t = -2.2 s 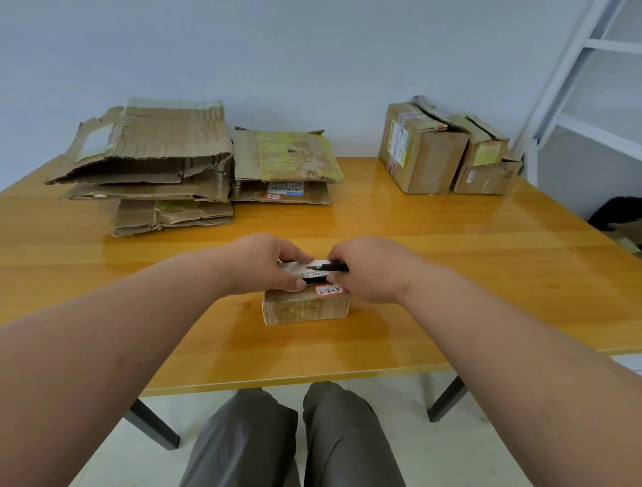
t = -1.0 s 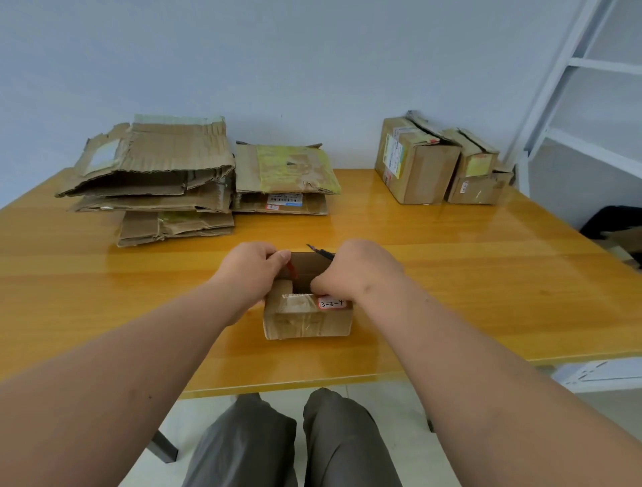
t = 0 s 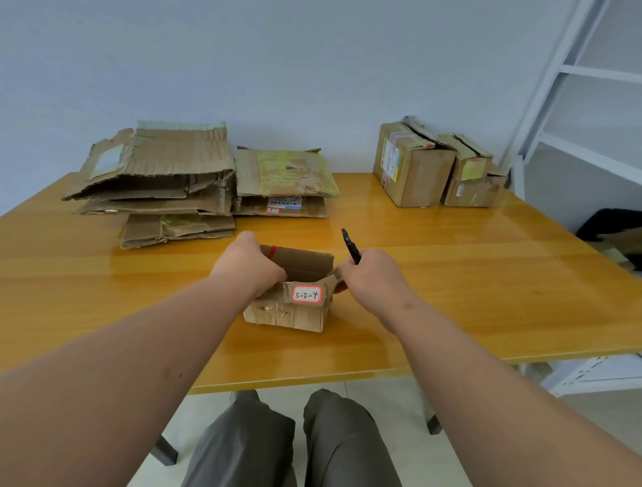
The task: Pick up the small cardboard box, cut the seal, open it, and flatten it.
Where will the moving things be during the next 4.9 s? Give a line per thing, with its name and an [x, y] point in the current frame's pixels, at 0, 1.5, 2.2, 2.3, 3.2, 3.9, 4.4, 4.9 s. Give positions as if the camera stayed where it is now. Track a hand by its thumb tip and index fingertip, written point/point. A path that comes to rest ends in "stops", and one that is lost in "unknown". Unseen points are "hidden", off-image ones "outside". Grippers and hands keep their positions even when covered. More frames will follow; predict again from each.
small cardboard box with red-bordered sticker: [291, 291] [297, 294] [313, 267] [315, 277] [321, 243] [334, 245] [321, 277] [313, 284]
black utility knife: [353, 251] [370, 264] [393, 253] [391, 253] [393, 257] [412, 254] [392, 258] [384, 250]
left hand: [285, 275]/[266, 255] [247, 276]/[256, 266] [267, 264]/[269, 239] [282, 289]/[277, 258] [273, 253]/[287, 199] [265, 267]/[280, 205] [290, 246]/[297, 264] [279, 237]/[280, 257]
right hand: [343, 258]/[339, 268] [341, 287]/[347, 287] [357, 266]/[368, 260] [356, 265]/[365, 261] [362, 254]/[358, 262] [376, 274]/[377, 257] [365, 275]/[360, 264] [360, 260]/[360, 261]

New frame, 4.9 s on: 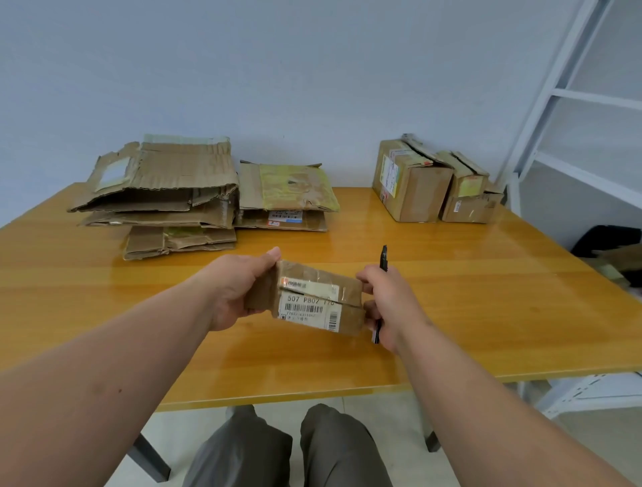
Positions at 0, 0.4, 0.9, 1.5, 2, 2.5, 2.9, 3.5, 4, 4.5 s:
small cardboard box with red-bordered sticker: [313, 298] [314, 279] [304, 290] [304, 316] [297, 314] [304, 308] [304, 311] [303, 303] [301, 294] [298, 288]
black utility knife: [383, 266] [375, 271] [349, 282] [334, 295] [347, 284] [333, 270] [325, 268] [355, 255] [358, 260] [344, 292]
left hand: [281, 252]/[281, 271] [284, 262]/[285, 264] [279, 274]/[268, 269] [292, 307]/[293, 272] [282, 267]/[270, 269] [288, 278]/[283, 269] [303, 289]/[281, 269] [294, 302]/[280, 267] [274, 280]/[269, 254] [259, 269]/[281, 252]
right hand: [359, 275]/[360, 276] [336, 273]/[343, 266] [333, 278]/[335, 278] [332, 290]/[329, 285] [310, 296]/[330, 289] [309, 289]/[338, 296] [314, 289]/[335, 295] [350, 269]/[352, 281] [350, 263]/[353, 282] [331, 290]/[329, 306]

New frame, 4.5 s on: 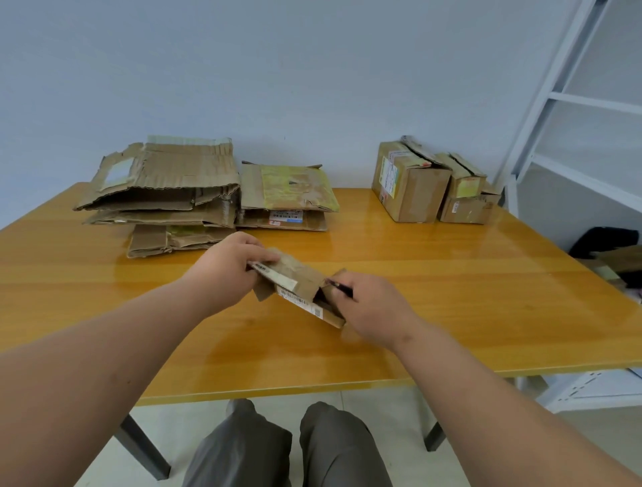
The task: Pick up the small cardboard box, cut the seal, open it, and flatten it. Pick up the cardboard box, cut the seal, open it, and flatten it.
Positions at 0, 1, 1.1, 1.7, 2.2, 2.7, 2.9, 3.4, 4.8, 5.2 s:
small cardboard box with red-bordered sticker: [298, 285] [286, 310] [282, 308] [272, 315] [271, 307] [280, 321] [284, 320] [290, 238] [281, 179] [274, 174]
black utility knife: [343, 289] [309, 318] [307, 321] [301, 325] [290, 324] [303, 317] [314, 307] [334, 226] [330, 180] [412, 162]
left hand: [260, 267]/[282, 251] [286, 315]/[272, 279] [287, 316]/[274, 278] [285, 337]/[271, 270] [279, 323]/[271, 277] [282, 381]/[281, 306] [286, 370]/[284, 329] [294, 270]/[294, 221] [294, 185]/[278, 178] [349, 172]/[337, 158]
right hand: [330, 287]/[329, 303] [312, 317]/[300, 290] [306, 318]/[299, 292] [301, 319]/[279, 287] [296, 316]/[283, 285] [313, 319]/[295, 318] [312, 312]/[308, 316] [312, 241]/[307, 220] [331, 179]/[330, 185] [402, 169]/[422, 155]

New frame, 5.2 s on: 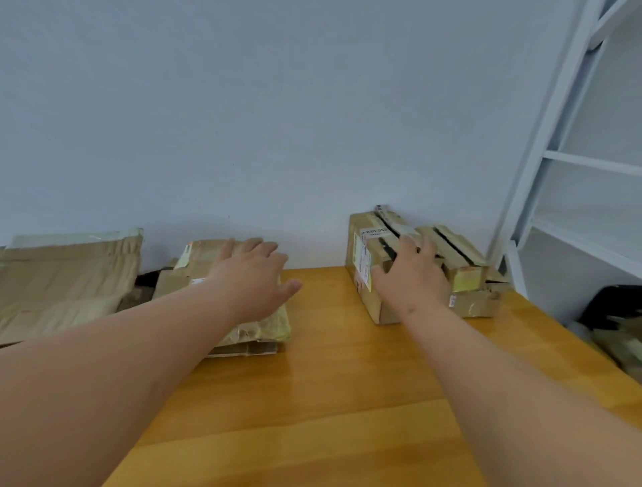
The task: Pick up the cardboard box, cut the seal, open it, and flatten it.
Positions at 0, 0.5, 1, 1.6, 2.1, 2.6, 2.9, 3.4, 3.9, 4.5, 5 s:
black utility knife: [389, 251] [405, 250] [473, 323] outside outside [404, 442] [414, 455] [409, 456] [416, 467] outside outside
larger taped cardboard box with yellow and white label: [379, 261] [385, 267] [387, 358] outside outside outside [258, 473] [267, 481] outside outside outside
left hand: [301, 277]/[288, 250] [344, 301]/[334, 268] [301, 349]/[297, 278] outside/[174, 451] outside outside/[149, 462] outside/[182, 435] [217, 484]/[205, 452] outside/[242, 426] outside/[267, 435] outside/[270, 447]
right hand: [377, 263]/[402, 241] [371, 268]/[409, 249] [406, 363]/[442, 300] [419, 474]/outside [386, 396]/[368, 428] [367, 440]/[359, 453] [370, 450]/[378, 451] [424, 472]/outside outside outside outside

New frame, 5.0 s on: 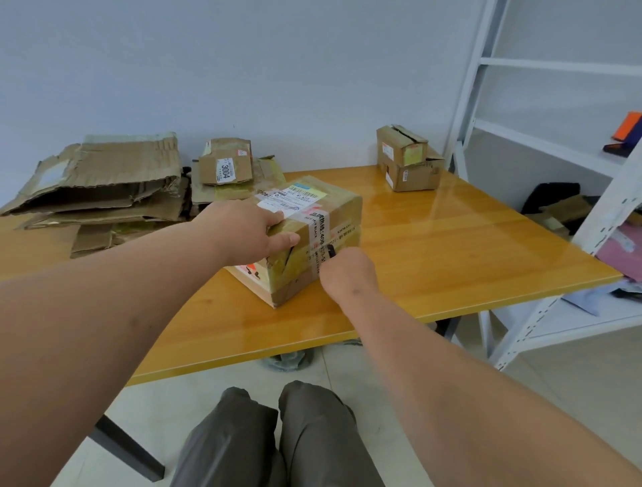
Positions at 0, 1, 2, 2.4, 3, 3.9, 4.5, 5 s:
black utility knife: [331, 251] [362, 231] [345, 243] [339, 246] [319, 258] [300, 271] [303, 280] [334, 259]
larger taped cardboard box with yellow and white label: [298, 236] [295, 235] [296, 236] [295, 237] [294, 235] [285, 234] [279, 236] [258, 233]
left hand: [302, 232]/[287, 207] [277, 258]/[282, 220] [279, 259]/[283, 220] [280, 257]/[282, 221] [285, 255]/[283, 218] [285, 238]/[283, 213] [292, 240]/[280, 217] [265, 242]/[265, 215]
right hand: [331, 266]/[327, 273] [366, 250]/[359, 253] [350, 263]/[343, 260] [341, 265]/[336, 266] [319, 273]/[316, 270] [307, 290]/[303, 285] [307, 294]/[300, 303] [333, 266]/[325, 271]

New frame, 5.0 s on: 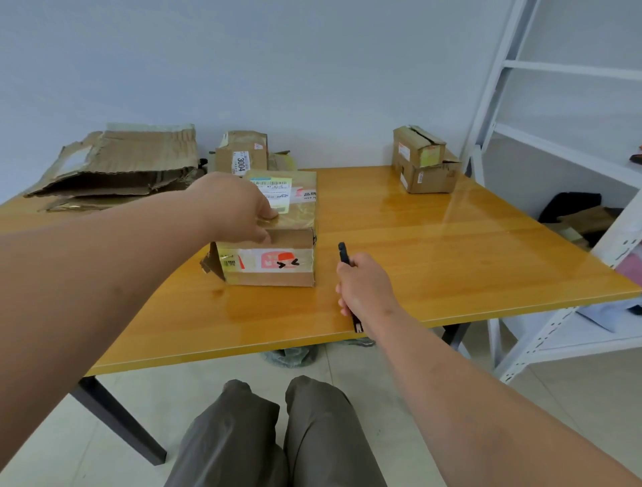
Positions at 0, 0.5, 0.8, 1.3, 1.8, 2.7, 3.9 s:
black utility knife: [345, 257] [370, 221] [350, 222] [351, 219] [372, 201] hidden [382, 171]
larger taped cardboard box with yellow and white label: [271, 227] [270, 241] [265, 238] [253, 241] [267, 215] [261, 221] [268, 197]
left hand: [278, 236]/[279, 210] [235, 220]/[237, 217] [231, 248]/[231, 215] [216, 222]/[210, 222] [194, 187]/[201, 175] [260, 197]/[209, 202] [196, 168]/[195, 173]
right hand: [344, 264]/[336, 268] [350, 218]/[351, 216] [324, 219]/[329, 217] [326, 223]/[320, 229] [346, 202]/[339, 203] [272, 201]/[311, 197] [343, 170]/[346, 184]

